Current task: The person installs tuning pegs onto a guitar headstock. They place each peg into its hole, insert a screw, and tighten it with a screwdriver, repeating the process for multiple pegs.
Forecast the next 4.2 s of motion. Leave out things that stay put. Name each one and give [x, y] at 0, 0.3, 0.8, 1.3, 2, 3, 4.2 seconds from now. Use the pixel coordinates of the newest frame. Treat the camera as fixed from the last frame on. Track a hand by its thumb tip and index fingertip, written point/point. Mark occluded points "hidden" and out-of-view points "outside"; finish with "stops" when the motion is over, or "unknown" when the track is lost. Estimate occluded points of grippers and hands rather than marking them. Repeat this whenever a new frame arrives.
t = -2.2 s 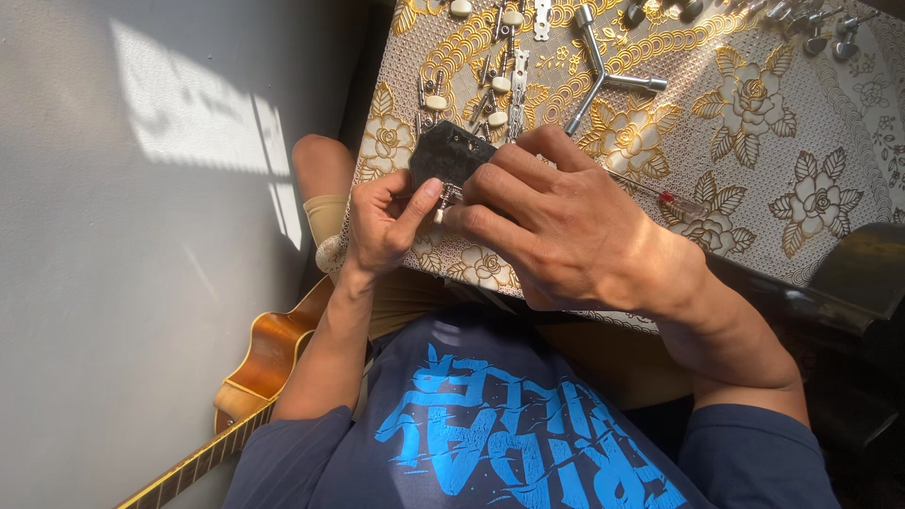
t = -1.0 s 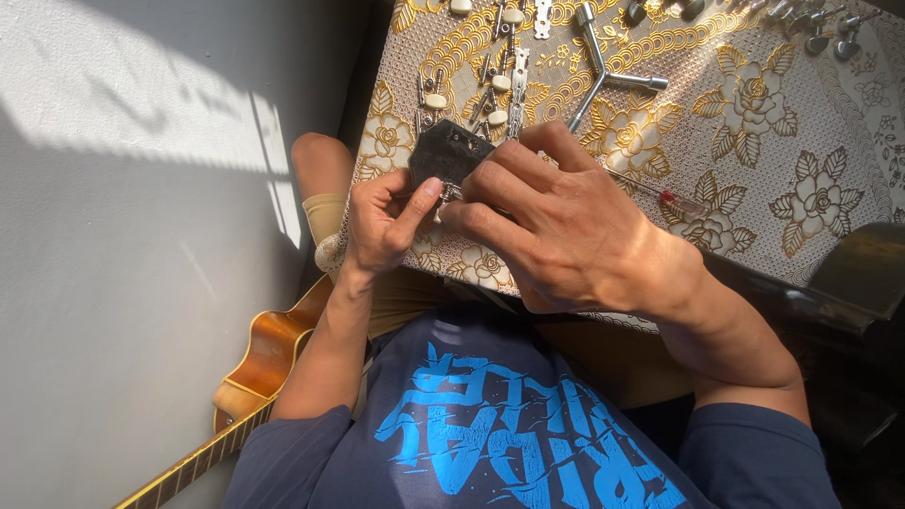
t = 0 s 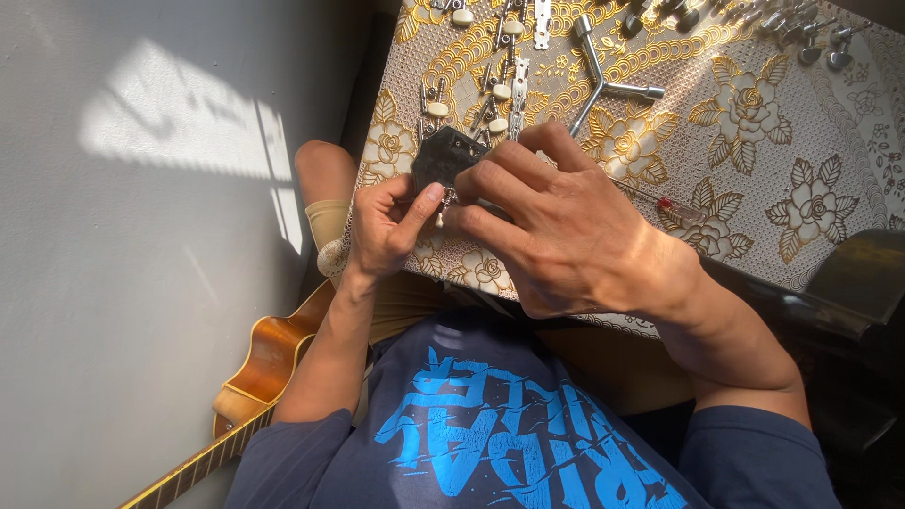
black guitar: [756, 297] [759, 295] [756, 294] [760, 294] [744, 291] [745, 281] [745, 282]
right hand: [510, 232]/[470, 217] [456, 201]/[472, 190] [481, 205]/[465, 205] [475, 230]/[465, 225] [478, 236]/[455, 220] [451, 220]/[529, 227] [460, 234]/[535, 236]

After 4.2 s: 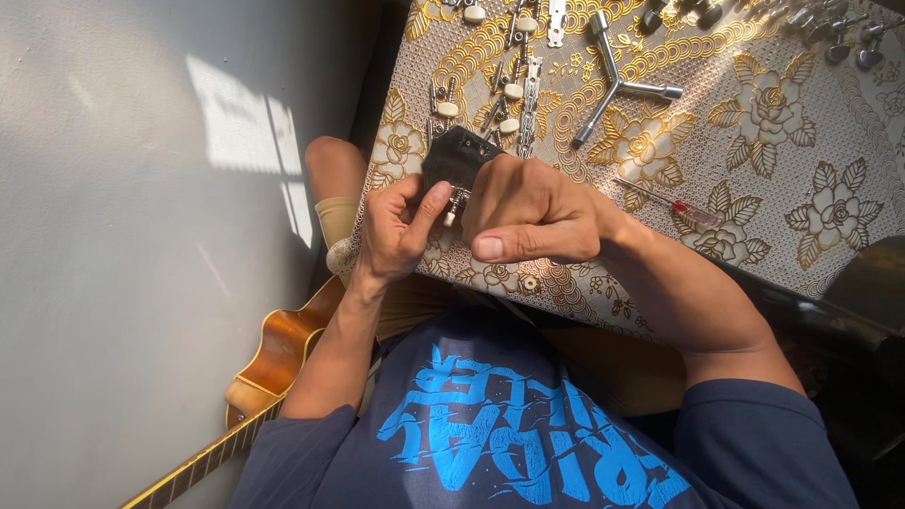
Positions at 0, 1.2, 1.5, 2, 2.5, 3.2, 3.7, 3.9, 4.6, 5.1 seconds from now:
black guitar: [756, 296] [716, 281] [737, 293] [735, 289] [713, 283] [714, 288] [773, 313] [715, 282] stops
black-handled screwdriver: hidden hidden hidden hidden hidden hidden [681, 166] [713, 149] [717, 160] [732, 167]
left hand: [445, 183]/[435, 223] [442, 186]/[430, 225] [438, 186]/[426, 224] [439, 185]/[430, 222] [442, 184]/[430, 223] [440, 188]/[434, 224] [449, 188]/[430, 220] [448, 189]/[424, 222] [464, 216]/[453, 207] [468, 216]/[445, 236]
right hand: [463, 249]/[540, 250] [463, 205]/[505, 264] [420, 242]/[502, 251] [448, 212]/[522, 238] [468, 173]/[506, 240] [449, 198]/[484, 261] [672, 182]/[646, 148] [688, 142]/[694, 114] [685, 151]/[704, 131] [696, 142]/[717, 131]

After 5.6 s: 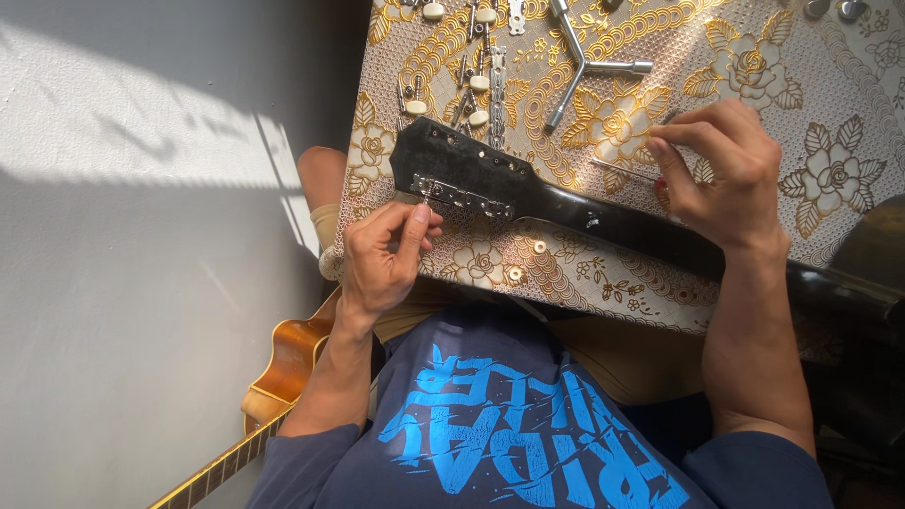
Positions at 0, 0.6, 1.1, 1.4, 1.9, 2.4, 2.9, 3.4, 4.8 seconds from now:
black guitar: [700, 253] [700, 253] [754, 269] [750, 270] [757, 274] [751, 273] [751, 274] [751, 276] [710, 261]
tuning peg with cream button: [416, 103] [416, 103] [416, 103] [416, 103] [416, 103] [416, 103] [416, 103] hidden [487, 249]
left hand: [425, 211]/[437, 227] [414, 207]/[444, 233] [423, 208]/[440, 217] [427, 212]/[434, 217] [358, 112]/[366, 132] [381, 104]/[381, 108] [424, 77]/[403, 85] [412, 80]/[410, 88] [485, 262]/[473, 247]
right hand: [650, 137]/[657, 139] [571, 244]/[579, 187] [568, 238]/[569, 186] [567, 237]/[569, 187] [570, 245]/[571, 192] [569, 244]/[570, 193] [561, 241]/[569, 187] [560, 242]/[572, 189] [496, 244]/[495, 229]

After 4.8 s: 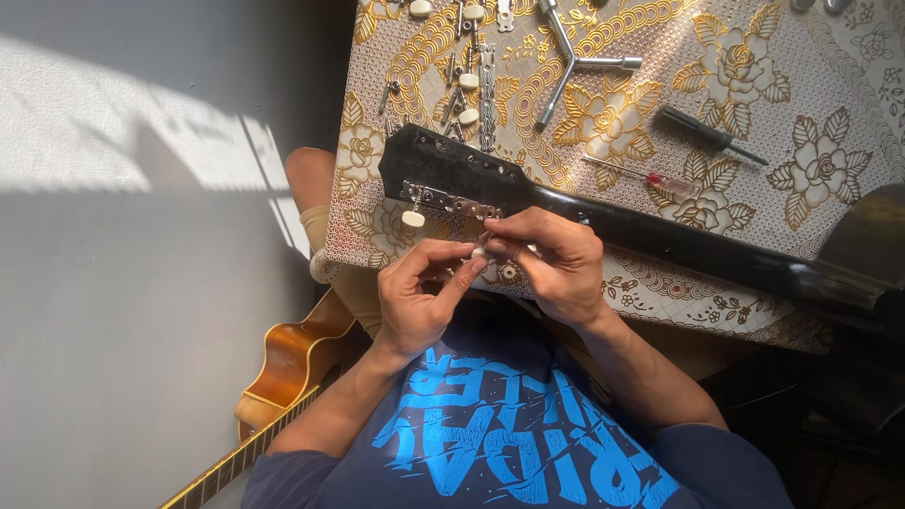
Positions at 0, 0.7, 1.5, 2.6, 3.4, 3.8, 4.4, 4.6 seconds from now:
tuning peg with cream button: [482, 247] [456, 218] [448, 221] [450, 221] [447, 221] [439, 219] [453, 217] [454, 216]
left hand: [480, 261]/[468, 247] [458, 228]/[444, 224] [452, 227]/[440, 226] [461, 206]/[402, 149] [457, 211]/[381, 145] [448, 211]/[374, 140] [467, 209]/[388, 138] [467, 213]/[384, 138]
right hand: [491, 242]/[490, 227] [464, 198]/[462, 190] [460, 198]/[457, 194] [458, 178]/[470, 188] [451, 190]/[465, 190] [450, 184]/[467, 186] [464, 194]/[449, 148] [463, 196]/[452, 141]

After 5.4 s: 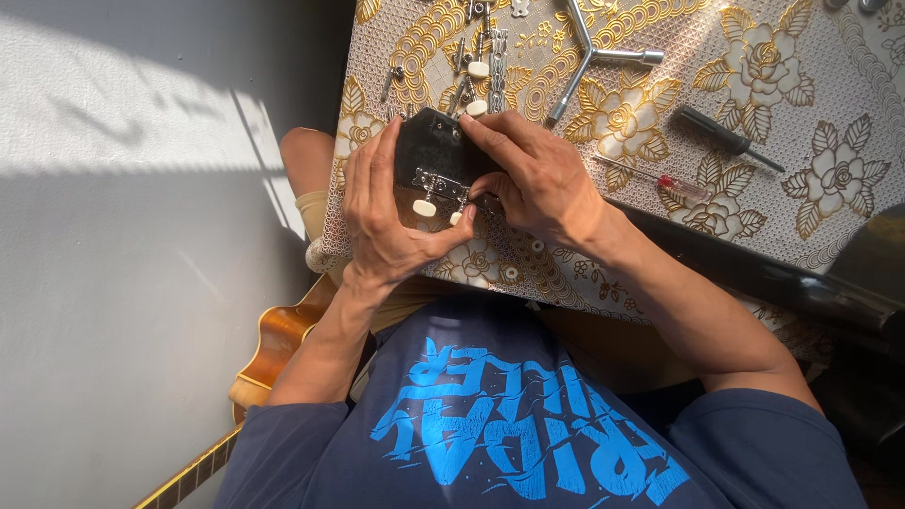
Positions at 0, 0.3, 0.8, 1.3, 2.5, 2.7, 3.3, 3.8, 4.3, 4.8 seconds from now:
black guitar: [721, 259] [740, 274] [757, 278] [757, 259] [737, 245] [733, 248] [777, 268] stops
small metal tuner post: [387, 86] [387, 86] [387, 86] [387, 86] [387, 86] [387, 86] [387, 86] [386, 81] [383, 76] [375, 175]
left hand: [473, 206]/[398, 121] [476, 209]/[399, 123] [477, 201]/[428, 110] [478, 198]/[421, 114] [470, 194]/[394, 115] [448, 199]/[390, 114] [379, 98]/[370, 78] [381, 90]/[376, 87] [374, 85]/[366, 88] [371, 185]/[364, 181]
right hand: [464, 192]/[462, 124] [501, 192]/[497, 137] [590, 237]/[599, 193] [594, 227]/[598, 182] [470, 189]/[467, 125] [473, 194]/[467, 127] [460, 81]/[462, 77] [407, 72]/[405, 76] [533, 107]/[540, 112] [586, 132]/[602, 135]

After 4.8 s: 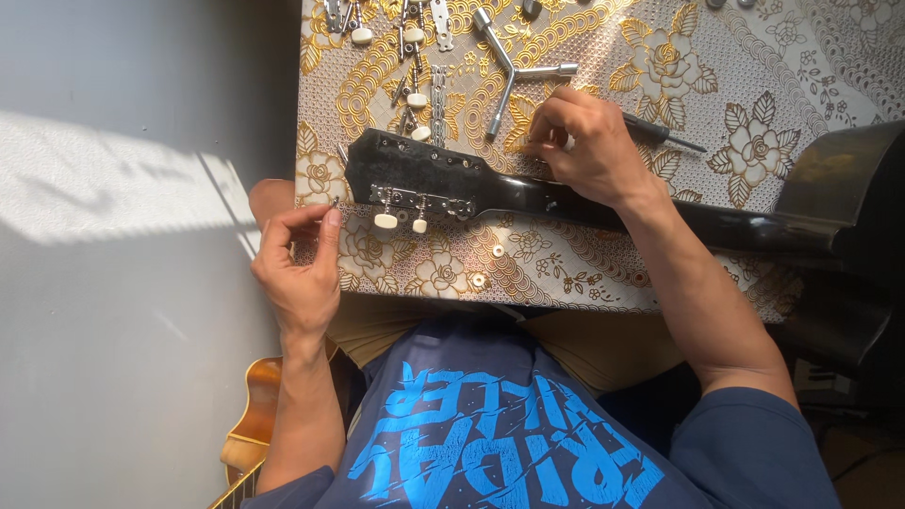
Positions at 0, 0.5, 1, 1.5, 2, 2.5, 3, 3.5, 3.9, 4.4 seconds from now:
black guitar: [714, 226] [692, 224] [691, 232] [697, 238] [690, 238] [684, 240] stops
small metal tuner post: [335, 205] [400, 229] hidden hidden hidden hidden hidden hidden hidden hidden
left hand: [332, 214]/[325, 211] [398, 238]/[399, 231] [419, 238]/[415, 224] [415, 225]/[426, 241] [421, 226]/[437, 242] [409, 238]/[425, 249] [420, 225]/[423, 229] [423, 220]/[425, 231] [414, 227]/[412, 231] [434, 235]/[432, 234]
right hand: [525, 142]/[539, 142] [491, 158]/[491, 152] [450, 139]/[452, 140] [455, 145]/[455, 143] [452, 146]/[450, 147] [452, 148]/[449, 148] stops

